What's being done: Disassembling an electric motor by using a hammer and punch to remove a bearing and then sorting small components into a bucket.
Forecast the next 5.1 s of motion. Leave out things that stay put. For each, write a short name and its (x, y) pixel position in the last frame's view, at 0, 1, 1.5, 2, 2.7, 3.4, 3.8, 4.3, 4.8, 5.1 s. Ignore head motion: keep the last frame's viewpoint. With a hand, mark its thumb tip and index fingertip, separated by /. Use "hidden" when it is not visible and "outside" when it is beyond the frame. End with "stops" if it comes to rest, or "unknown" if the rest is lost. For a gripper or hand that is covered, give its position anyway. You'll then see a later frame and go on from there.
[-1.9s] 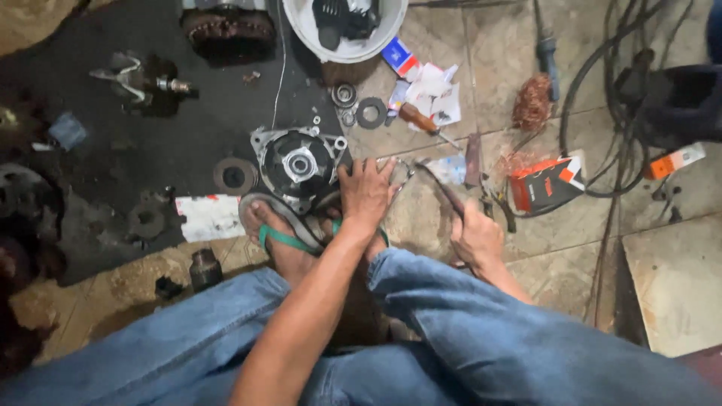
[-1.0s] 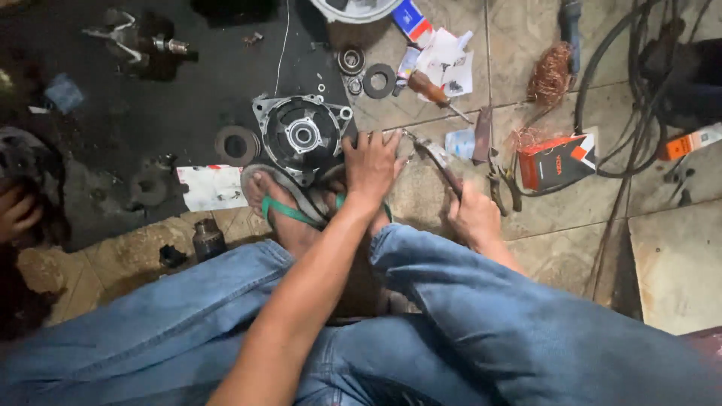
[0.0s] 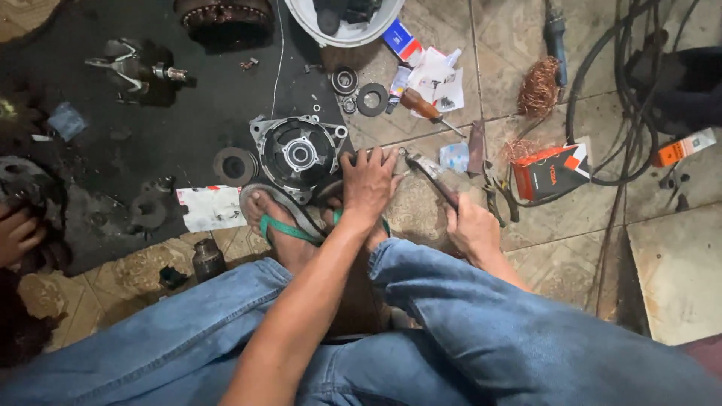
dark-handled wire brush: (435, 183) (442, 166) (436, 179) (442, 178) (442, 180) (447, 180) (443, 186) (456, 175) (442, 184) (442, 183)
right hand: (448, 211)/(461, 211) (452, 196)/(461, 197) (452, 208)/(463, 208) (453, 212)/(466, 210) (453, 209)/(464, 211) (461, 206)/(475, 211) (459, 209)/(470, 210) (465, 202)/(470, 202) (457, 213)/(470, 213) (457, 214)/(471, 214)

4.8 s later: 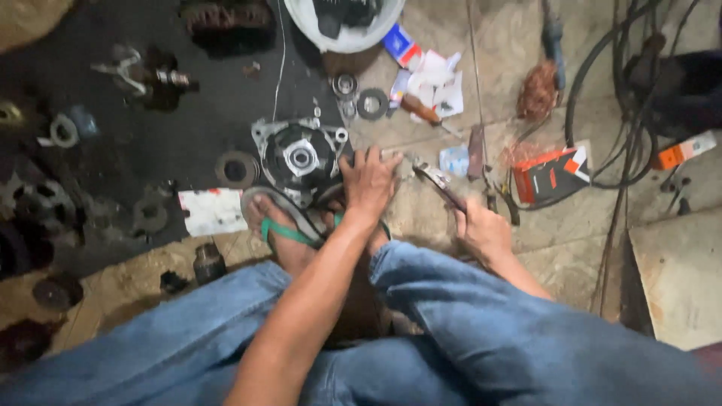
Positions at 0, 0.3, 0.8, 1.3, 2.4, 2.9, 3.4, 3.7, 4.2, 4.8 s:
dark-handled wire brush: (442, 187) (443, 186) (445, 193) (439, 195) (449, 181) (442, 182) (442, 179) (436, 183) (434, 180) (440, 166)
right hand: (458, 216)/(471, 216) (458, 217)/(472, 217) (461, 219)/(471, 216) (458, 220)/(471, 220) (458, 209)/(465, 214) (454, 207)/(468, 212) (453, 209)/(460, 206) (449, 207)/(459, 211) (445, 207)/(458, 208) (450, 190)/(462, 196)

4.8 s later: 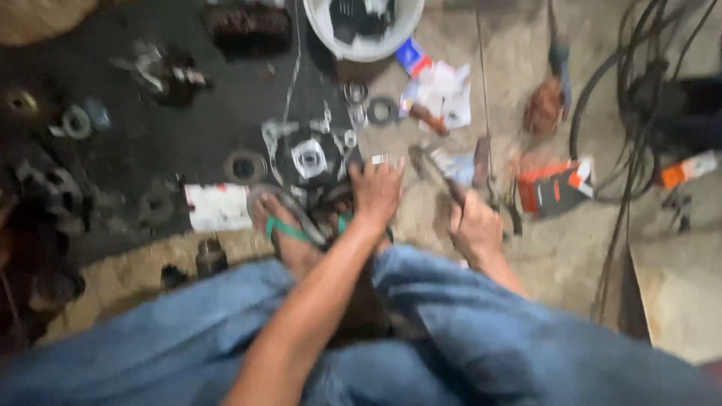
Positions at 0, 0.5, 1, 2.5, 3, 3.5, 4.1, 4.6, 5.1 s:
dark-handled wire brush: (444, 178) (444, 186) (445, 196) (462, 198) (455, 196) (449, 198) (447, 204) (446, 203) (453, 193)
small silver bearing retainer plate: (406, 170) (409, 179) (409, 172) (413, 185) (411, 181) (410, 178) (407, 183) (408, 175) (409, 175)
left hand: (404, 184)/(403, 162) (403, 197)/(401, 175) (408, 187)/(403, 165) (412, 201)/(400, 182) (407, 195)/(407, 170) (406, 192)/(407, 167) (408, 188)/(405, 168) (399, 189)/(403, 168) (406, 184)/(404, 168)
right hand: (453, 203)/(465, 209) (456, 213)/(469, 218) (453, 223)/(465, 228) (467, 227)/(481, 234) (462, 221)/(470, 225) (460, 221)/(468, 220) (461, 230)/(471, 230) (458, 226)/(471, 228) (463, 219)/(474, 222)

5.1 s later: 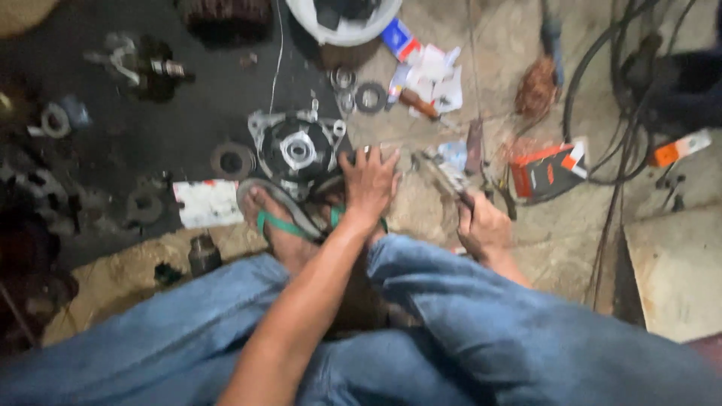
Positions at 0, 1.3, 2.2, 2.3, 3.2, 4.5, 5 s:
dark-handled wire brush: (448, 179) (441, 184) (438, 193) (439, 193) (441, 191) (452, 187) (438, 180)
right hand: (459, 204)/(470, 207) (456, 207)/(469, 211) (452, 219)/(464, 219) (454, 218)/(468, 220) (457, 213)/(470, 214) (461, 208)/(474, 213) (451, 205)/(463, 206)

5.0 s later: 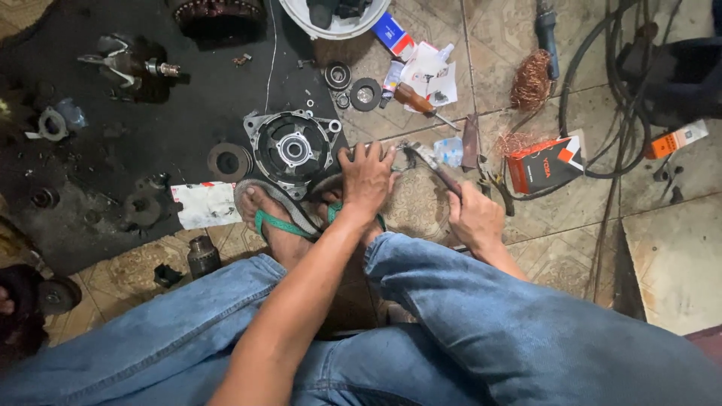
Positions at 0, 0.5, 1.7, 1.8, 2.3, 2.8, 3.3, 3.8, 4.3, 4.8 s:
left hand: (397, 174)/(392, 149) (393, 174)/(393, 151) (396, 174)/(394, 148) (396, 175)/(393, 150) (400, 174)/(390, 151) (396, 172)/(390, 150) (397, 176)/(377, 158) (390, 175)/(390, 149) (395, 183)/(393, 150) (395, 178)/(394, 156)
right hand: (448, 194)/(460, 195) (451, 194)/(462, 196) (449, 198)/(461, 202) (448, 195)/(458, 196) (450, 202)/(461, 205) (447, 197)/(462, 197) (451, 202)/(463, 203) (443, 201)/(455, 201) (450, 203)/(463, 204) (449, 210)/(458, 204)

